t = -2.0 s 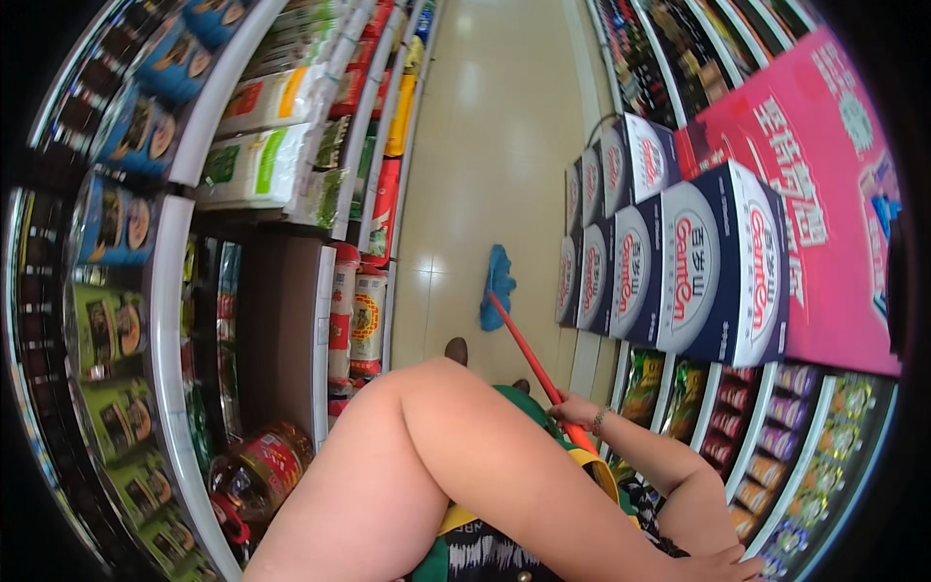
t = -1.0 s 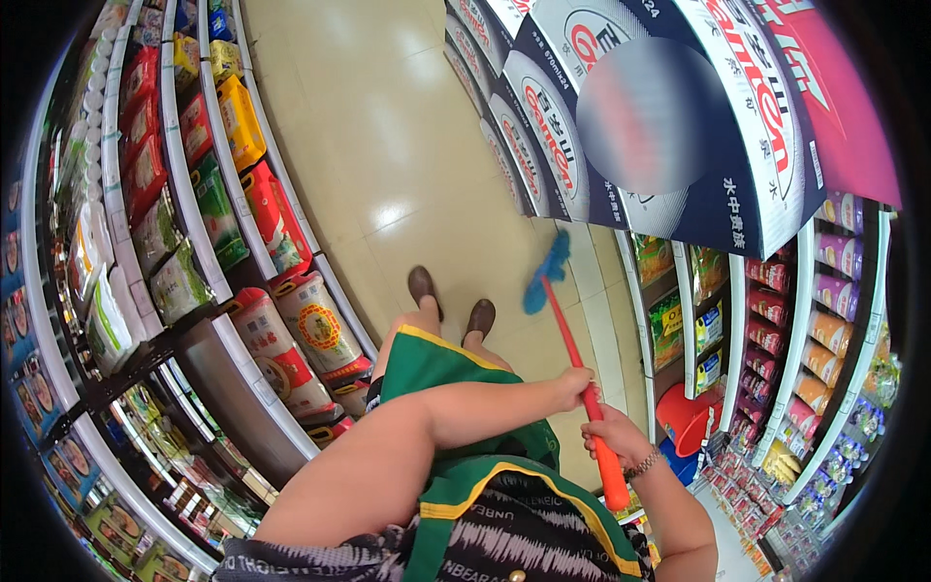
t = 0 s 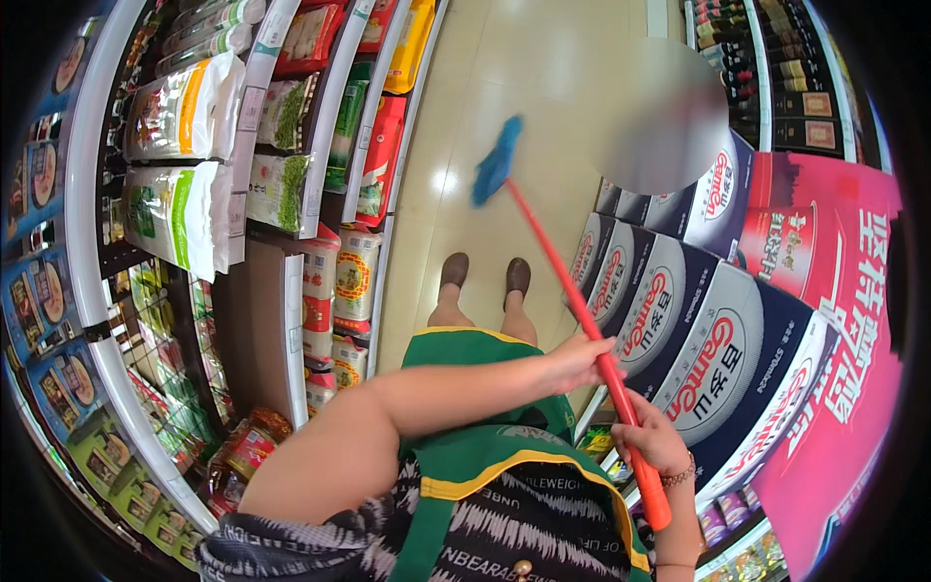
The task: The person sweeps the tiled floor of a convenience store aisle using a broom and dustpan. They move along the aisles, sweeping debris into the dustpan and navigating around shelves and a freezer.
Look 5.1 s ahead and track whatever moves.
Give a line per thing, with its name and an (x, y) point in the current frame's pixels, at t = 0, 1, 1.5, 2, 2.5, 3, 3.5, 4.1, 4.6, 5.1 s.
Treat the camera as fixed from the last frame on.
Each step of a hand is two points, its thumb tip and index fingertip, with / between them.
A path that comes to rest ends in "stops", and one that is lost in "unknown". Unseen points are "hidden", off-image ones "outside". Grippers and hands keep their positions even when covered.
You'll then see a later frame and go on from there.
red-handled broom with blue bristles: (554, 260) (502, 207) (477, 182) outside (537, 4) outside outside outside outside outside
left hand: (609, 334)/(609, 344) (557, 238)/(565, 248) (505, 182)/(516, 184) outside/(567, 6) (601, 40)/(610, 48) outside (668, 40)/(670, 52) outside outside outside
right hand: (615, 425)/(612, 386) (571, 312)/(570, 298) (542, 183)/(544, 187) (589, 6)/(585, 5) (661, 11)/(640, 19) outside outside/(671, 1) outside outside outside

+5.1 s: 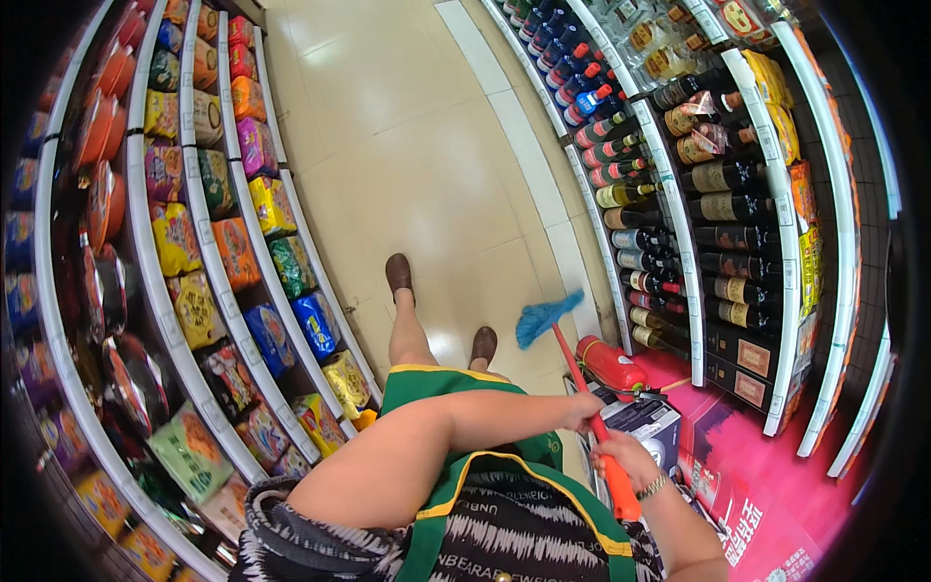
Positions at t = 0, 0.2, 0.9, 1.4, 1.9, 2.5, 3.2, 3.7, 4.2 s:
red-handled broom with blue bristles: (575, 371) (506, 288) (515, 211) (547, 190) (483, 23) (480, 12) outside outside outside
left hand: (602, 406)/(601, 408) (543, 323)/(541, 323) (554, 289)/(552, 302) (564, 229)/(561, 236) (491, 47)/(491, 52) (523, 46)/(523, 58) outside outside outside
right hand: (597, 450)/(594, 439) (537, 363)/(531, 352) (534, 331)/(534, 319) (563, 208)/(568, 215) (474, 26)/(476, 30) outside/(503, 8) outside outside outside

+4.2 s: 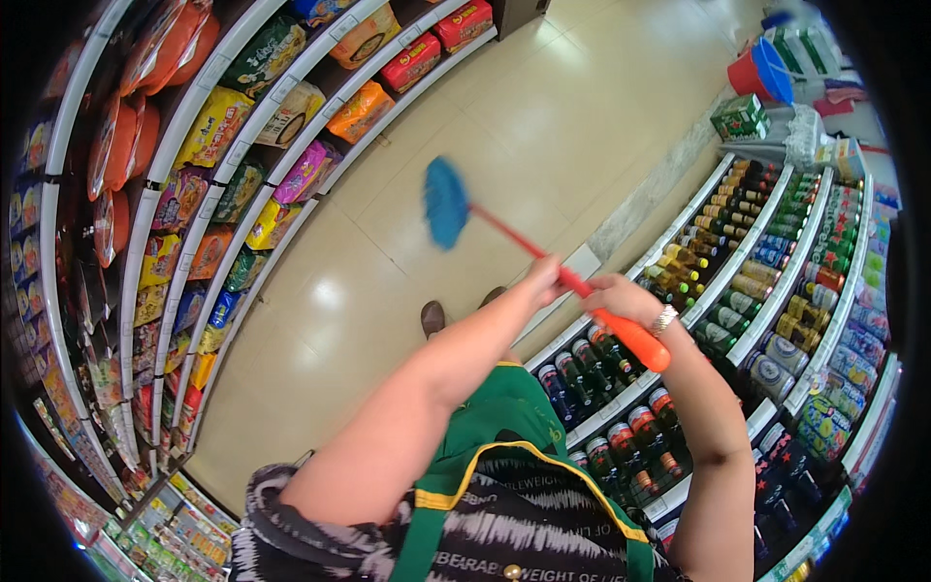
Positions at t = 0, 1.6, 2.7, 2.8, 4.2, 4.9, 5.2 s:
red-handled broom with blue bristles: (524, 243) (597, 52) (663, 24) (665, 22) (714, 25) outside outside
left hand: (556, 257)/(564, 263) (635, 88)/(639, 96) (680, 53)/(685, 61) (683, 52)/(688, 60) (724, 59)/(731, 69) (685, 12)/(681, 15) outside
right hand: (580, 303)/(579, 302) (672, 83)/(661, 88) (720, 62)/(717, 63) (722, 62)/(718, 63) (766, 68)/(758, 62) outside outside

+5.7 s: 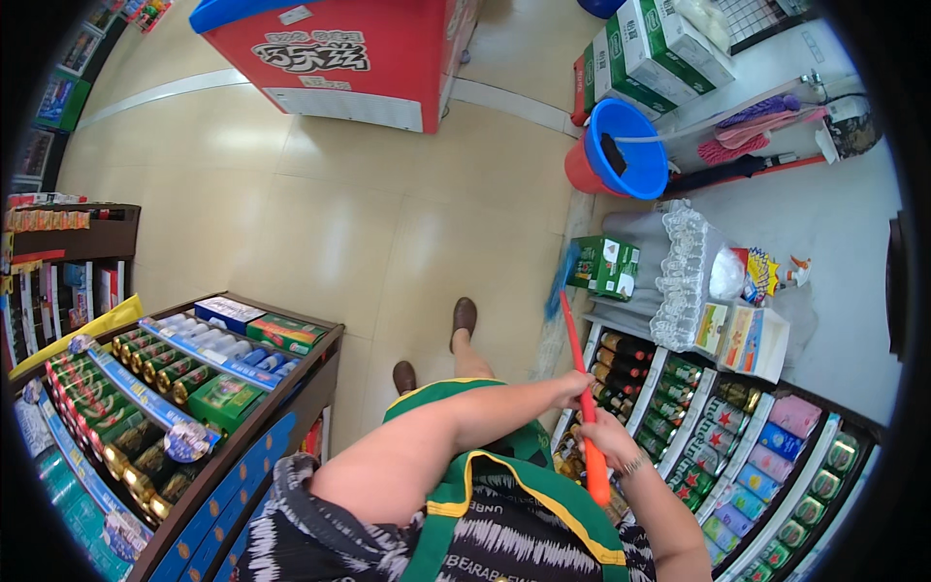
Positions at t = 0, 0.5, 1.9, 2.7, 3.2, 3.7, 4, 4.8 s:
red-handled broom with blue bristles: (575, 346) (411, 220) (264, 120) (274, 200) (208, 100) (152, 158) (170, 184) (120, 225)
left hand: (591, 376)/(588, 382) (433, 244)/(433, 253) (297, 128)/(302, 134) (306, 184)/(315, 173) (234, 90)/(241, 86) (182, 125)/(192, 121) (200, 164)/(208, 162) (146, 207)/(149, 203)
right hand: (576, 430)/(575, 412) (439, 278)/(434, 271) (277, 130)/(277, 132) (272, 127)/(279, 130) (213, 70)/(219, 69) (156, 92)/(164, 101) (161, 140)/(168, 143) (118, 178)/(122, 184)

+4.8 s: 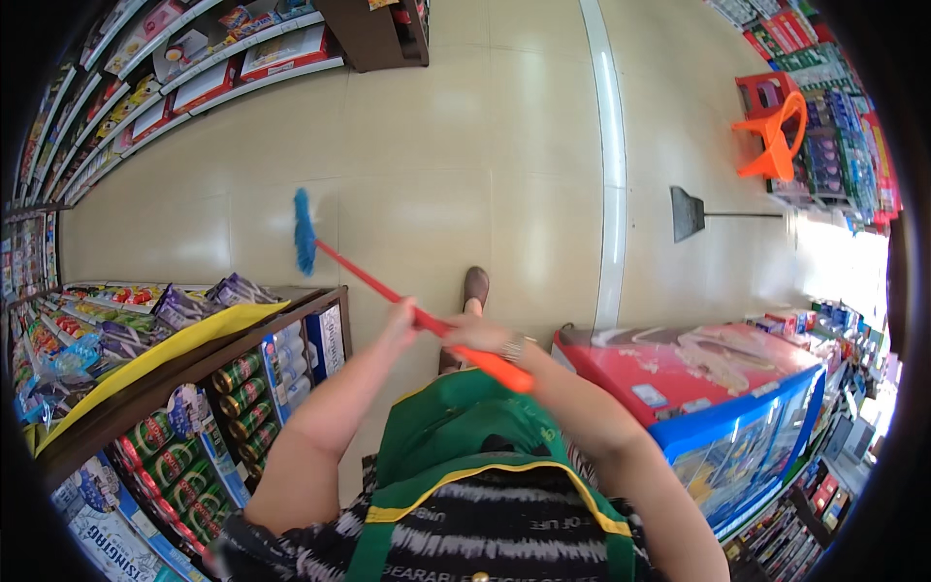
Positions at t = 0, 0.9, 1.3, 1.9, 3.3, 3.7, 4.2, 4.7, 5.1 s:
red-handled broom with blue bristles: (372, 282) (461, 188) (258, 196) (404, 108) (64, 193) (65, 215) (44, 222) (39, 222) (35, 231)
left hand: (414, 300)/(421, 306) (540, 239)/(546, 254) (298, 213)/(300, 213) (482, 133)/(487, 141) (83, 174)/(86, 171) (67, 193)/(69, 191) (45, 213)/(46, 213) (40, 215)/(41, 215) (35, 226)/(36, 226)
right hand: (448, 346)/(440, 342) (566, 291)/(549, 271) (282, 202)/(287, 208) (407, 114)/(417, 125) (50, 170)/(55, 168) unknown

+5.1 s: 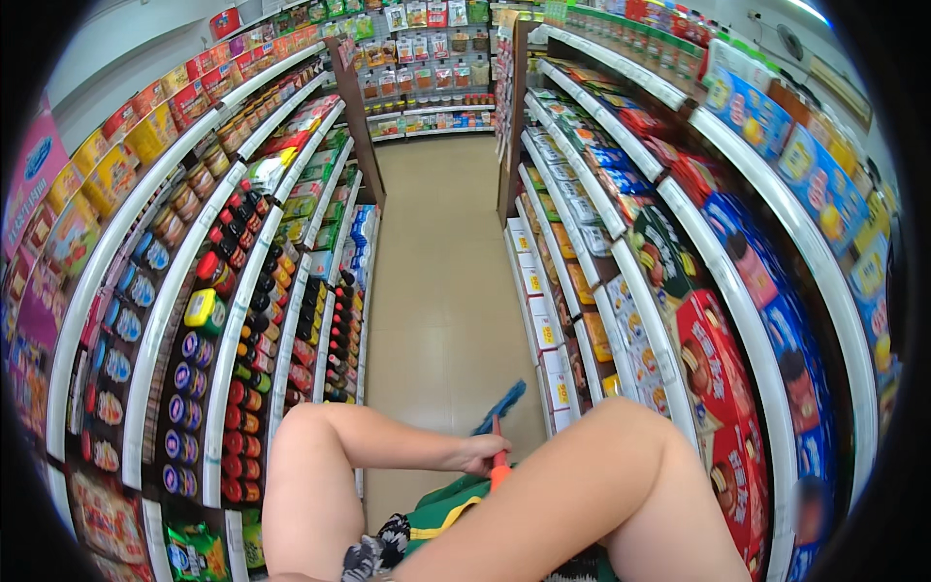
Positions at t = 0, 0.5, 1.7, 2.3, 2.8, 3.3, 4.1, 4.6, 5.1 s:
red-handled broom with blue bristles: (496, 431) (466, 276) (444, 138) (440, 112) (438, 105) (453, 106) (459, 124) (477, 110) (465, 123)
left hand: (511, 449)/(509, 455) (477, 286)/(476, 292) (449, 141)/(448, 144) (441, 115)/(440, 117) (442, 107)/(441, 107) (465, 117)/(465, 121) (458, 132)/(453, 136) (474, 123)/(472, 125) (452, 126)/(448, 130)
right hand: outside (345, 220)/(350, 240) (399, 52)/(394, 58) (385, 45)/(379, 49) (404, 43)/(401, 45) (459, 94)/(460, 97) (446, 107)/(447, 111) (462, 102)/(463, 106) (440, 96)/(442, 102)

